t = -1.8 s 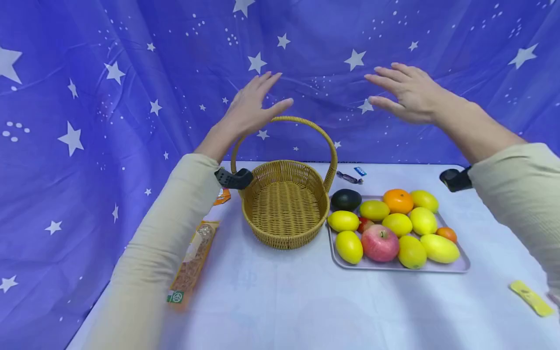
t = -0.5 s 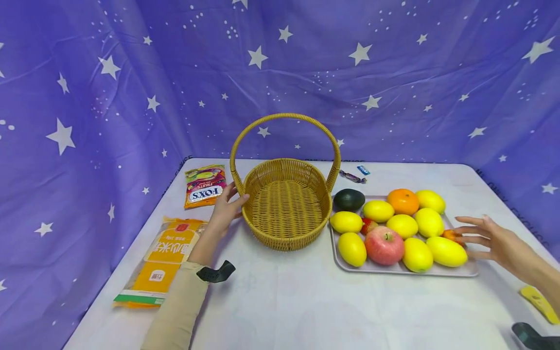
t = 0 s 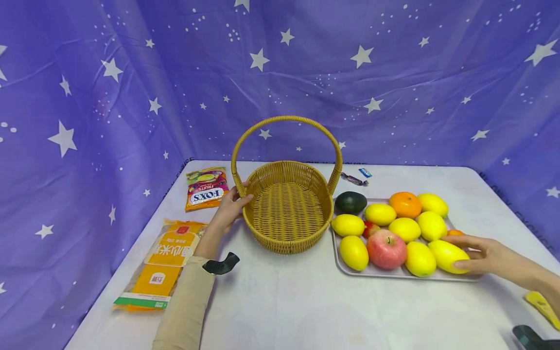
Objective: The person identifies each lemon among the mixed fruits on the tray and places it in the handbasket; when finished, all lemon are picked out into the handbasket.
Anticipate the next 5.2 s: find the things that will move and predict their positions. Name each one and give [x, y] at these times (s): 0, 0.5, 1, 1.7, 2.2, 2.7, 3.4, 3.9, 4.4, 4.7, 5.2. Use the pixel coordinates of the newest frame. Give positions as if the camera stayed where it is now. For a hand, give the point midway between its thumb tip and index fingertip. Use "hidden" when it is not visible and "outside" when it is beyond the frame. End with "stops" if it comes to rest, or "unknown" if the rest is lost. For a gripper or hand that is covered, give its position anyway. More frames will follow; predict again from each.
yellow lemon: [449, 257] [443, 220] [315, 199] [261, 218] [267, 215] stops
yellow lemon: [420, 260] [420, 260] [420, 260] [420, 260] [420, 260] [420, 260] [420, 260] [420, 260] [415, 224] [352, 205] [286, 217]
right hand: [458, 253] [453, 216] [324, 195] [263, 214] [280, 203] [372, 197] [428, 244] [427, 258] [423, 220] [358, 203] [283, 214]

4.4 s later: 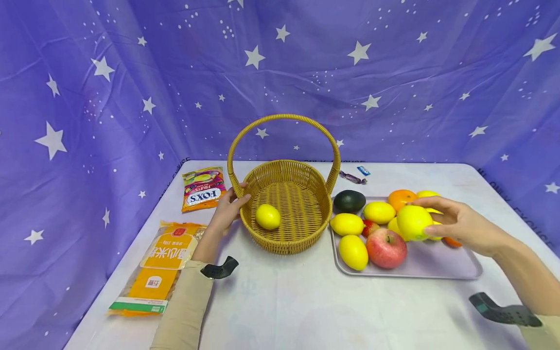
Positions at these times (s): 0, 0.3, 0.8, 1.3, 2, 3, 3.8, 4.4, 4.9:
yellow lemon: [415, 223] [350, 205] [282, 217] [273, 217] [256, 218] [252, 209] stops
yellow lemon: [353, 252] [353, 252] [353, 252] [353, 252] [353, 252] [353, 252] [351, 256] [347, 236] [294, 218]
right hand: [422, 219] [357, 202] [281, 214] [272, 215] [263, 210] [341, 218] [346, 261] [344, 237] [294, 213]

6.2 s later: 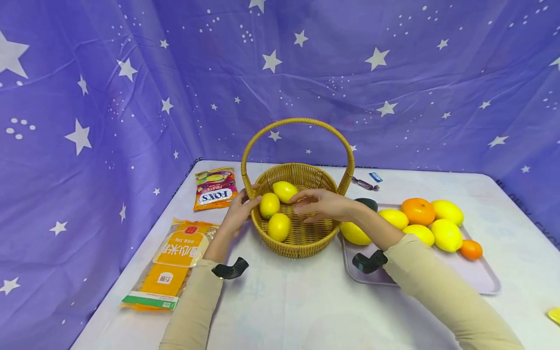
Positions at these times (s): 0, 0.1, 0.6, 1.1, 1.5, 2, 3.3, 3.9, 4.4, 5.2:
yellow lemon: [355, 233] [355, 233] [355, 233] [359, 239] [360, 232] [325, 212] [280, 233] stops
right hand: [296, 208] [303, 206] [351, 214] [355, 238] [357, 230] [324, 207] [286, 226] [348, 204] [409, 216] [420, 246]

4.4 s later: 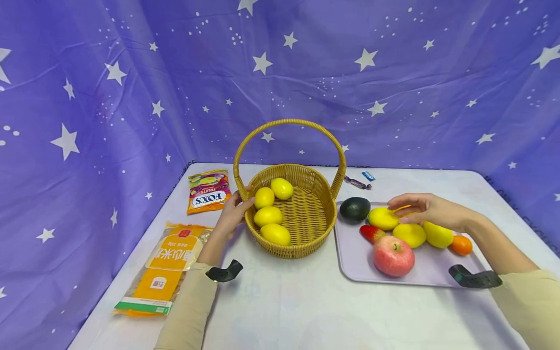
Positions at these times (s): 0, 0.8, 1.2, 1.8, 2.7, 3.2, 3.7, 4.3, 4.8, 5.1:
yellow lemon: [409, 234] [410, 238] [408, 214] [334, 209] [298, 232] stops
right hand: [400, 214] [411, 244] [408, 214] [338, 206] [300, 233] [301, 232] [339, 202] [437, 199] [447, 223] [441, 229]

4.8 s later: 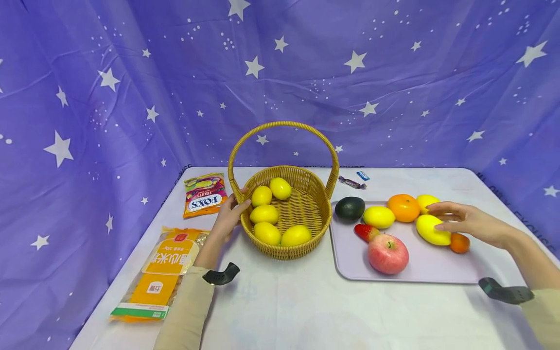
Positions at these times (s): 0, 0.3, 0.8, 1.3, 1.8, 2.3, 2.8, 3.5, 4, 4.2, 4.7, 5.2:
yellow lemon: [433, 229] [429, 231] [428, 227] [378, 201] [302, 212] [283, 213] [286, 216] stops
right hand: [439, 220] [433, 226] [435, 221] [389, 196] [307, 205] [283, 209] [287, 213] [344, 185] [428, 175] [441, 183] [434, 203] [437, 196]

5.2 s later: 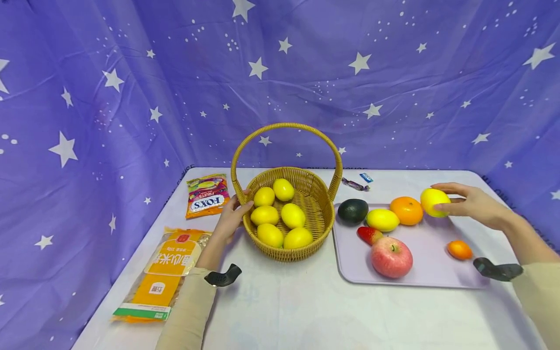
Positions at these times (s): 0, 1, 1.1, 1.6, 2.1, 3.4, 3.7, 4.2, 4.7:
yellow lemon: [435, 202] [303, 206] [300, 201] [295, 195] [294, 200] stops
yellow lemon: [382, 220] [382, 220] [382, 220] [382, 220] [382, 220] [382, 220] [382, 220] [382, 224] [372, 204]
right hand: [442, 199] [304, 204] [299, 199] [295, 195] [298, 201] [372, 206] [383, 213] [380, 225] [375, 202]

